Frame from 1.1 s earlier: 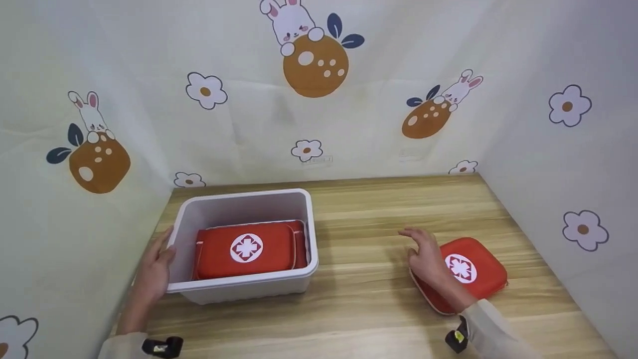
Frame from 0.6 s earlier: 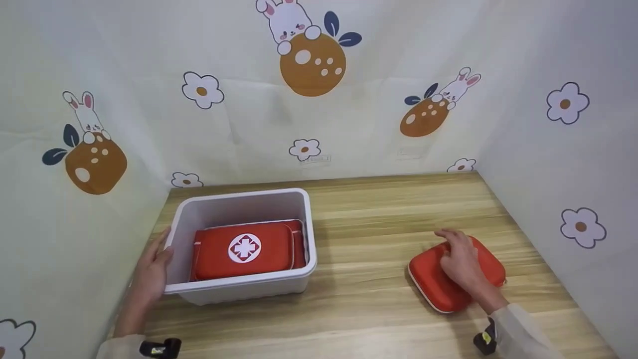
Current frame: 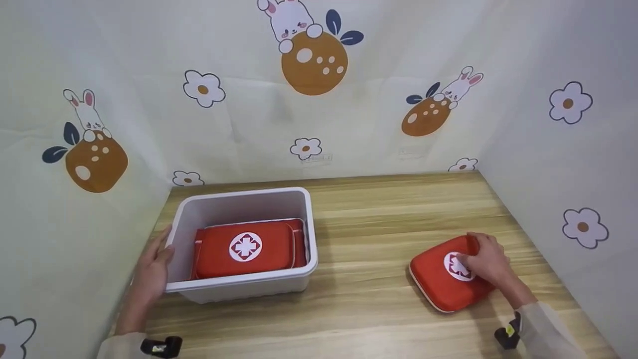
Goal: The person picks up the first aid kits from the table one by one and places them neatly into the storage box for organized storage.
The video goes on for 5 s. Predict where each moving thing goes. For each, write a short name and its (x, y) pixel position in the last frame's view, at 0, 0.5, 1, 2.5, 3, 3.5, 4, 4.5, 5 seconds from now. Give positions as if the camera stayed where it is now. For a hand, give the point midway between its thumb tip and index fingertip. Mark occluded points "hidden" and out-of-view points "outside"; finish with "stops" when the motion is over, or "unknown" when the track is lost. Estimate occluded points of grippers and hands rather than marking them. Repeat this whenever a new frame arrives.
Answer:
red first aid kit: (458, 271) (458, 272) (454, 271) (419, 241) (394, 234) (368, 225) (333, 224) (299, 226) (266, 228)
right hand: (460, 247) (468, 260) (469, 258) (447, 231) (423, 221) (398, 214) (368, 213) (336, 216) (309, 215)

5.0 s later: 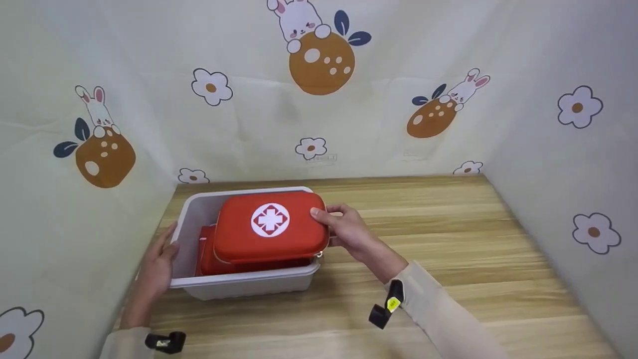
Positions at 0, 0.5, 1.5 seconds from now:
red first aid kit: (270, 226) (253, 228) (248, 234)
right hand: (313, 214) (294, 214) (285, 227)

